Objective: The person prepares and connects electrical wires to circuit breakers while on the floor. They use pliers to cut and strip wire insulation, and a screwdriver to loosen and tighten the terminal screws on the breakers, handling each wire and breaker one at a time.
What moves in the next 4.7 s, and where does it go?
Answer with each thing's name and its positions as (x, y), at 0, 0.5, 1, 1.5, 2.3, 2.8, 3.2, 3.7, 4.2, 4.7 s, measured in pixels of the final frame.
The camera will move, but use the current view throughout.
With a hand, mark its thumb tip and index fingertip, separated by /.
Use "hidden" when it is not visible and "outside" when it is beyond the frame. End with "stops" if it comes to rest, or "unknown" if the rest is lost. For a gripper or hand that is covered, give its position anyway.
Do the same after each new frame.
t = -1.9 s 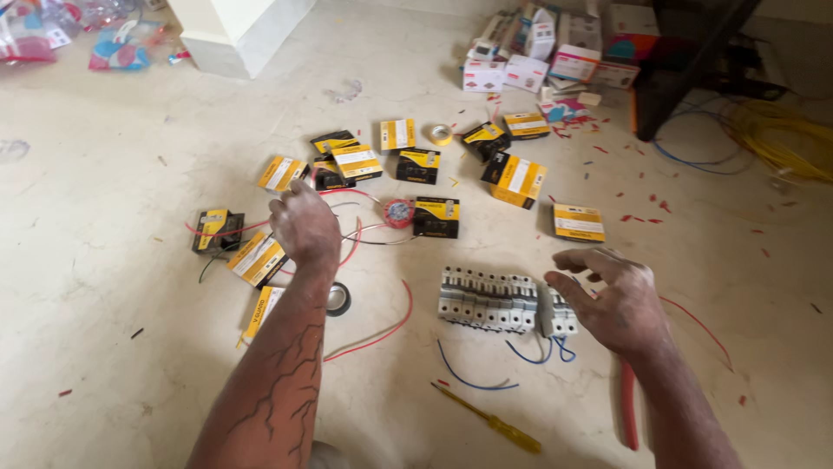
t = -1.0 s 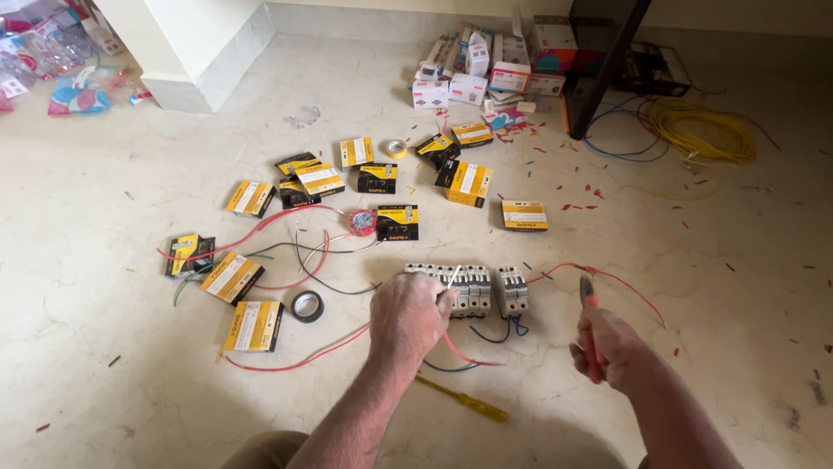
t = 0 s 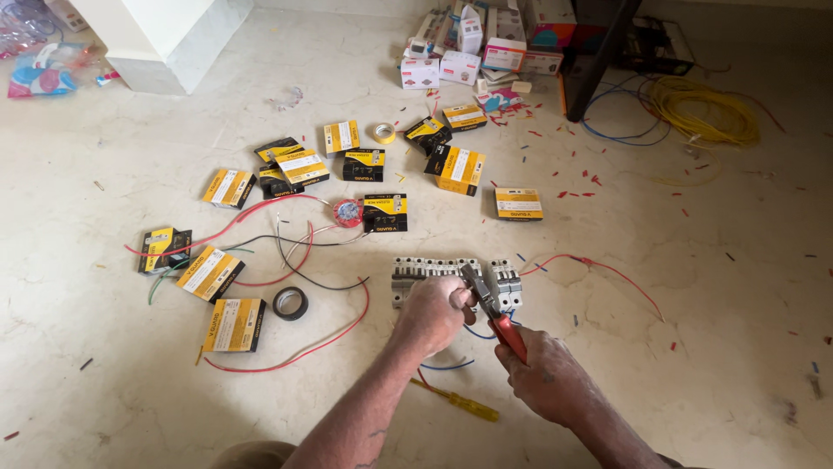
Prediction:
red-handled pliers: (498, 322) (495, 317) (496, 324) (495, 325) (501, 368) (469, 372) (495, 381) stops
yellow screwdriver: (457, 400) (457, 400) (457, 400) (457, 400) (457, 400) (457, 400) (438, 415) (489, 288) (517, 339) (488, 309)
short red wire: (422, 375) (425, 375) (461, 297) (467, 314) (400, 354) (414, 367) (407, 378) (418, 390) (482, 309) (426, 394)
left hand: (462, 292)/(464, 302) (465, 291)/(465, 304) (481, 327)/(459, 314) (467, 301)/(456, 307) (421, 248)/(424, 261) (439, 261)/(432, 266) (445, 292)/(448, 291) (461, 301)/(470, 305) (473, 306)/(480, 304) (465, 304)/(476, 303)
right hand: (500, 349)/(515, 361) (498, 345)/(514, 353) (487, 349)/(493, 362) (492, 347)/(492, 360) (529, 384)/(517, 381) (481, 404)/(486, 381) (469, 425)/(462, 415) (485, 324)/(494, 286) (494, 310)/(494, 332) (494, 313)/(493, 299)

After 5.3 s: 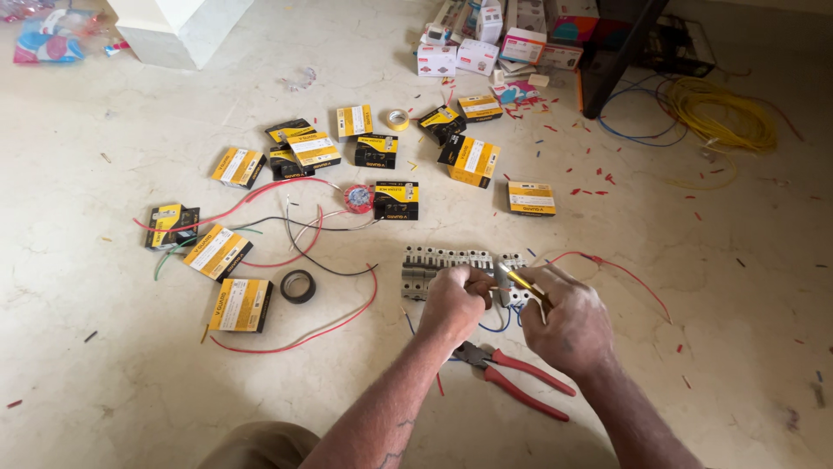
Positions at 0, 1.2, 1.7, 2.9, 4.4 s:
yellow screwdriver: (523, 284) (517, 283) (541, 274) (540, 299) (539, 270)
short red wire: (439, 380) (447, 378) (509, 292) (445, 382) (472, 374)
left hand: (477, 294)/(490, 285) (492, 286)/(503, 290) (489, 294)/(499, 298) (495, 312)/(502, 311) (492, 322)/(485, 333)
right hand: (528, 299)/(521, 277) (518, 290)/(521, 283) (525, 287)/(530, 287) (519, 289)/(513, 301) (549, 301)/(542, 276)

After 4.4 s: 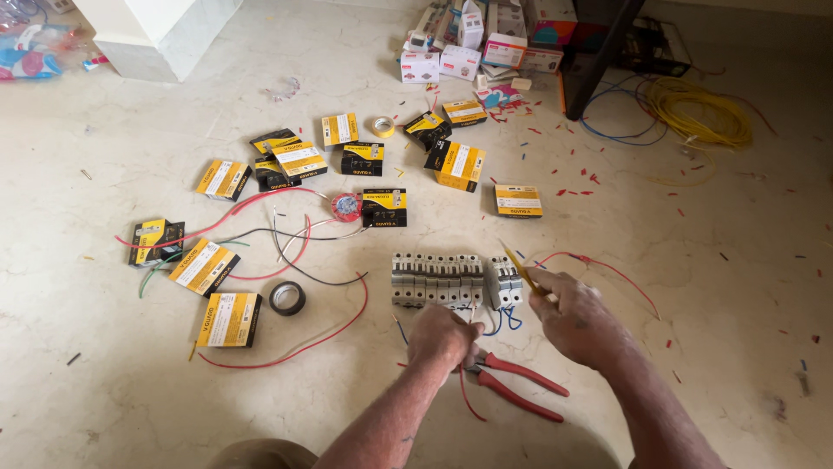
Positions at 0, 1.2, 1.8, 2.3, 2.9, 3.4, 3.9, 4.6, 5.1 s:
yellow screwdriver: (525, 275) (504, 275) (499, 258) (489, 271) (491, 269) (486, 288) (482, 293) stops
left hand: (481, 329)/(475, 340) (466, 327)/(459, 321) (469, 319)/(458, 307) (459, 283)/(476, 257) (465, 297)/(479, 259) (469, 297)/(479, 259) (469, 300)/(477, 259) (468, 301)/(475, 263) (466, 303)/(453, 307)
right hand: (536, 305)/(529, 281) (488, 277)/(498, 268) (484, 265)/(492, 262) (483, 270)/(502, 269) (490, 281)/(494, 268) (489, 281)/(503, 267) (494, 272)/(495, 265) (492, 276)/(496, 263) (495, 267)/(495, 262)

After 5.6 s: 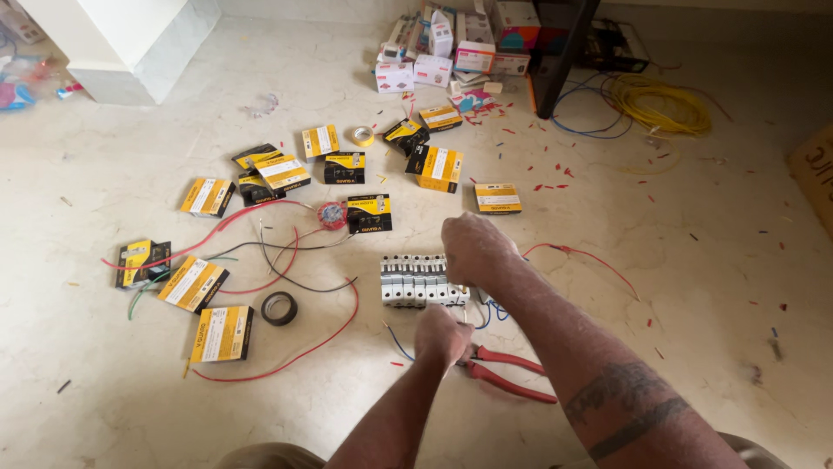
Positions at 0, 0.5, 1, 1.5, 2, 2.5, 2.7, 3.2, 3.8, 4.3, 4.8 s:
short red wire: (465, 326) (466, 329) (459, 368) (474, 365) (471, 364) (471, 363) (469, 365) (469, 351) stops
left hand: (473, 324)/(466, 334) (471, 319)/(471, 323) (466, 314)/(470, 321) (467, 313)/(471, 321) (468, 311)/(472, 321) (468, 310)/(472, 319) (466, 312)/(469, 320) (435, 267)/(444, 258) (458, 299)/(463, 271) (463, 304)/(463, 261) (460, 307)/(461, 264)
right hand: (461, 260)/(460, 254) (464, 264)/(464, 251) (462, 265)/(461, 254) (475, 272)/(477, 256) (474, 272)/(470, 263) (475, 277)/(466, 264) (474, 285)/(474, 264) (471, 266)/(469, 270) (477, 276)/(470, 264) (481, 278)/(483, 266) (486, 283)/(487, 277)

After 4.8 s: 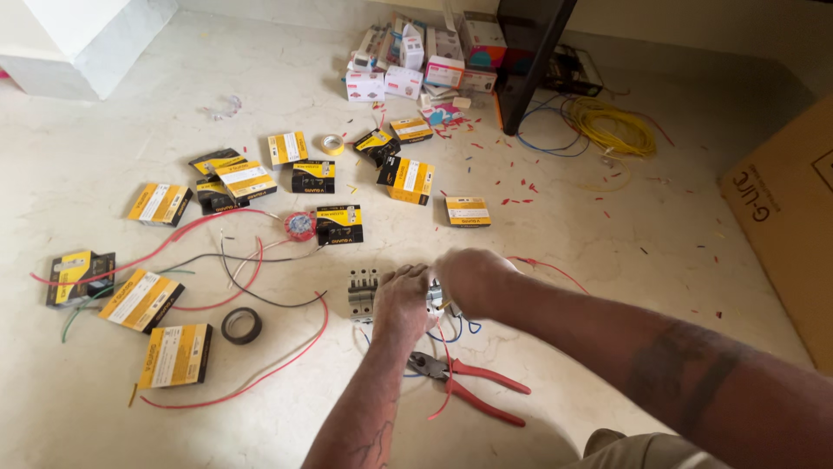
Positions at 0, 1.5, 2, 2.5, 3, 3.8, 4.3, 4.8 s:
left hand: (429, 321)/(431, 278) (429, 312)/(434, 272) (427, 307)/(433, 276) (427, 302)/(432, 278) (434, 293)/(435, 272) (440, 295)/(439, 273) (429, 298)/(440, 271) (429, 294)/(437, 268)
right hand: (458, 298)/(459, 292) (459, 303)/(462, 290) (456, 288)/(460, 287) (462, 290)/(462, 286) (465, 306)/(470, 305) (460, 305)/(468, 297) (467, 305)/(468, 304) (453, 297)/(457, 292)

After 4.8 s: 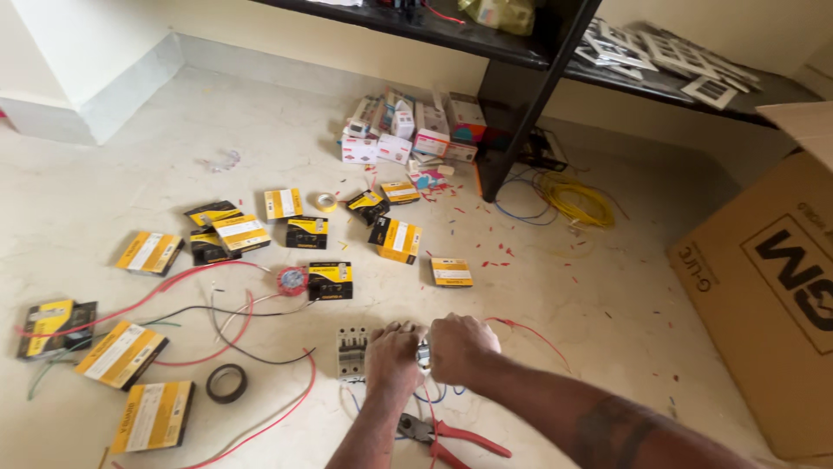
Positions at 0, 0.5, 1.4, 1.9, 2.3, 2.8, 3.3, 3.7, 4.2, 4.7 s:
left hand: (418, 357)/(426, 332) (422, 361)/(425, 335) (421, 381)/(420, 350) (419, 382)/(429, 339) (423, 383)/(429, 336) (424, 376)/(431, 338) (425, 369)/(427, 346) (433, 344)/(430, 344) (425, 345)/(428, 347) (423, 355)/(422, 356)
right hand: (444, 362)/(447, 357) (455, 367)/(459, 371) (446, 367)/(444, 358) (466, 376)/(469, 375) (458, 371)/(456, 366) (464, 364)/(462, 351) (463, 367)/(461, 353) (452, 369)/(457, 362) (449, 374)/(453, 367) (439, 366)/(442, 366)

